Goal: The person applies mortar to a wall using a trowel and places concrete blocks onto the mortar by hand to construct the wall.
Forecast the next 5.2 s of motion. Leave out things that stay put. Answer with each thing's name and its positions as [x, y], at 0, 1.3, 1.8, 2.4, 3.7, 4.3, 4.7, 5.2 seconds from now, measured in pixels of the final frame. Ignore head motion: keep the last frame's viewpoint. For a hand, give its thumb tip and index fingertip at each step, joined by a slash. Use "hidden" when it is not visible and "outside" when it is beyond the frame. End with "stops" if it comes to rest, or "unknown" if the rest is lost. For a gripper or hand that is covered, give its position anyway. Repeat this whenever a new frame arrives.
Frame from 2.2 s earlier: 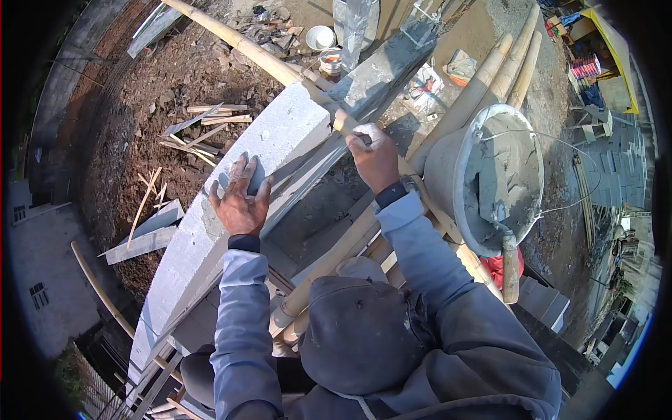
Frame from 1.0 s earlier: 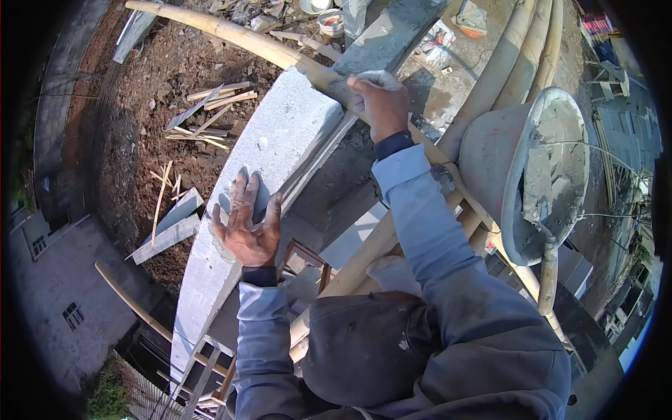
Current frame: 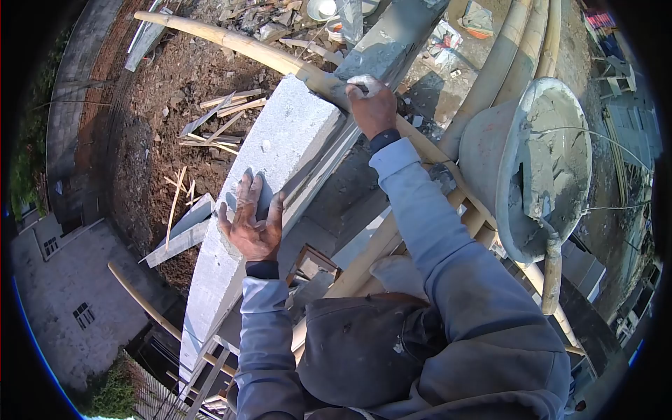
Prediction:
right hand: [348, 91]/[352, 86] [332, 86]/[342, 75] [339, 87]/[347, 81] [301, 78]/[299, 77] [350, 122]/[361, 119] [345, 121]/[346, 121] [344, 123]/[344, 124] [344, 122]/[346, 127]

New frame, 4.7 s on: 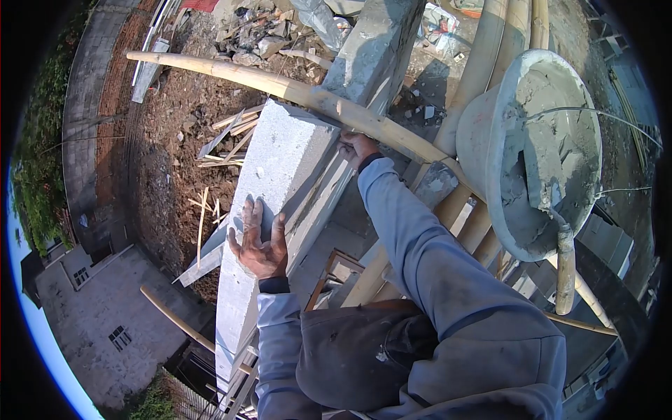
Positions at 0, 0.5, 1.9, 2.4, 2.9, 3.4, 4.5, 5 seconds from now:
mortar-stained metal hatchet: [435, 186] [435, 186] [435, 186] [436, 217] [442, 204] [398, 207] [238, 292] [234, 300]
right hand: [342, 132]/[342, 132] [341, 131]/[344, 136] [335, 163]/[338, 168] [432, 259]/[443, 247] [428, 253]/[448, 230] [395, 275]/[403, 248] [243, 305]/[226, 302] [252, 315]/[233, 305]

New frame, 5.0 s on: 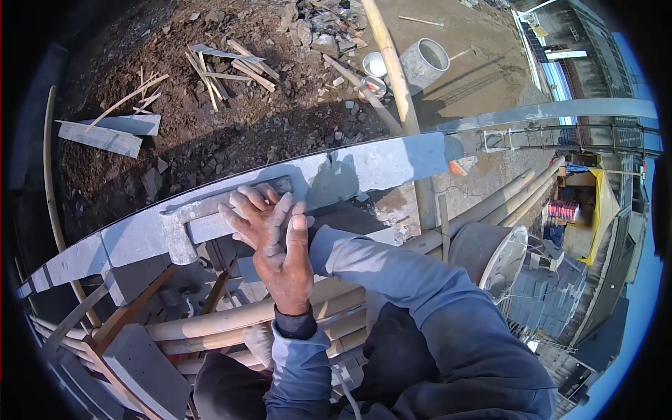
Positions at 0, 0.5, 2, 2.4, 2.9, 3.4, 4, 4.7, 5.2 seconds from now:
grey mortar bucket: [491, 257] [491, 257] [504, 284] [372, 377] [263, 393] [247, 402] [238, 410] [241, 411] [252, 393]
wooden-handled trowel: [487, 297] [487, 297] [487, 297] [487, 297] [487, 297] [487, 297] [487, 297] [363, 373] [387, 271]
left hand: [298, 221]/[287, 200] [273, 382]/[185, 322] outside outside outside outside [228, 404]/[209, 387] outside outside
right hand: [245, 242]/[230, 213] [456, 320]/[465, 302] [540, 309]/[538, 318] outside outside outside/[273, 413] [313, 415]/[331, 397] outside [395, 393]/[404, 357]

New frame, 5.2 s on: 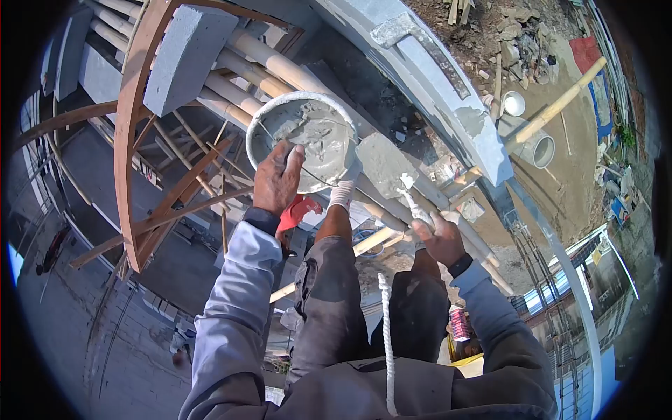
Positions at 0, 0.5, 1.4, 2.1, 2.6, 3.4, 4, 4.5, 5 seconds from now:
grey mortar bucket: [302, 142] [305, 147] [301, 142] [296, 140] [299, 143] [362, 140] stops
wooden-handled trowel: [402, 184] [407, 185] [348, 161] [347, 164] [371, 174] [427, 213] [484, 213] [499, 206] [486, 194]
left hand: [298, 150]/[295, 158] [262, 194]/[254, 186] [249, 174]/[248, 172] [249, 170]/[251, 172] [251, 173]/[256, 177] [299, 165]/[279, 158] [472, 192]/[465, 181] [481, 193]/[478, 184] [476, 203]/[476, 194]
right hand: [414, 226]/[426, 217] [417, 215]/[432, 205] [370, 172]/[375, 157] [376, 165]/[373, 152] [392, 174]/[392, 163] [440, 245]/[444, 231] [474, 233]/[474, 233] [487, 213]/[490, 218] [475, 204]/[477, 204]

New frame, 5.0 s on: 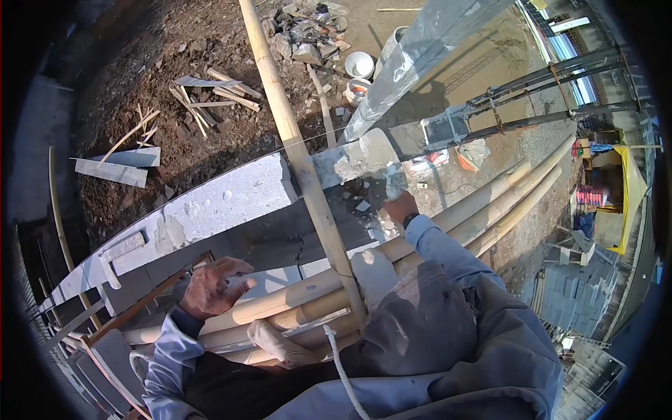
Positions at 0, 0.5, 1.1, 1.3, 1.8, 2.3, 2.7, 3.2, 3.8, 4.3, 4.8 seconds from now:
wooden-handled trowel: [388, 168] [377, 181] [397, 170] [352, 186] [352, 167] [354, 162] [369, 172] [380, 202] [405, 156] [431, 135] [439, 134]
left hand: [254, 284]/[248, 271] [245, 283]/[238, 263] [255, 272]/[249, 253] [265, 270]/[259, 250] [259, 271]/[254, 253] [262, 270]/[256, 251] [257, 274]/[251, 257] [254, 276]/[248, 258] [262, 275]/[257, 260] stops
right hand: [382, 203]/[391, 196] [395, 215]/[401, 200] [386, 202]/[395, 200] [355, 219]/[368, 211] [370, 197]/[377, 183] [377, 195]/[380, 177] [385, 220]/[390, 197] [410, 224]/[408, 204] [399, 191]/[401, 192] [411, 179]/[428, 169] [412, 178]/[429, 169]

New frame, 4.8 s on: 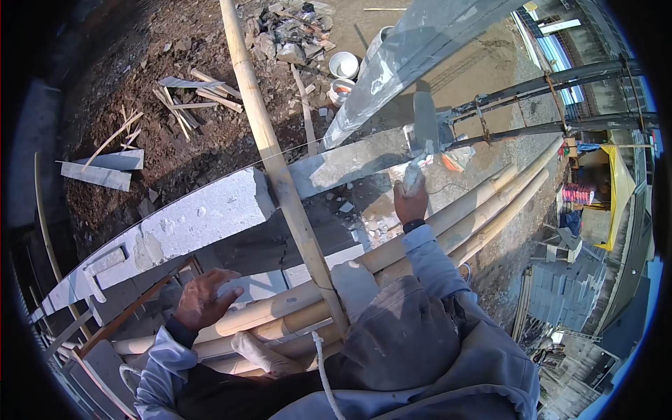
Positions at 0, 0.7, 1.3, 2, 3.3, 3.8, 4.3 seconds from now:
wooden-handled trowel: [422, 142] [401, 149] [418, 144] [397, 154] [394, 157] [340, 203] [380, 185]
right hand: [393, 187]/[411, 177] [387, 195]/[395, 186] [391, 190]/[405, 183] [384, 202]/[387, 200] [378, 200]/[382, 200] [360, 241]/[362, 235] [377, 215]/[377, 219]

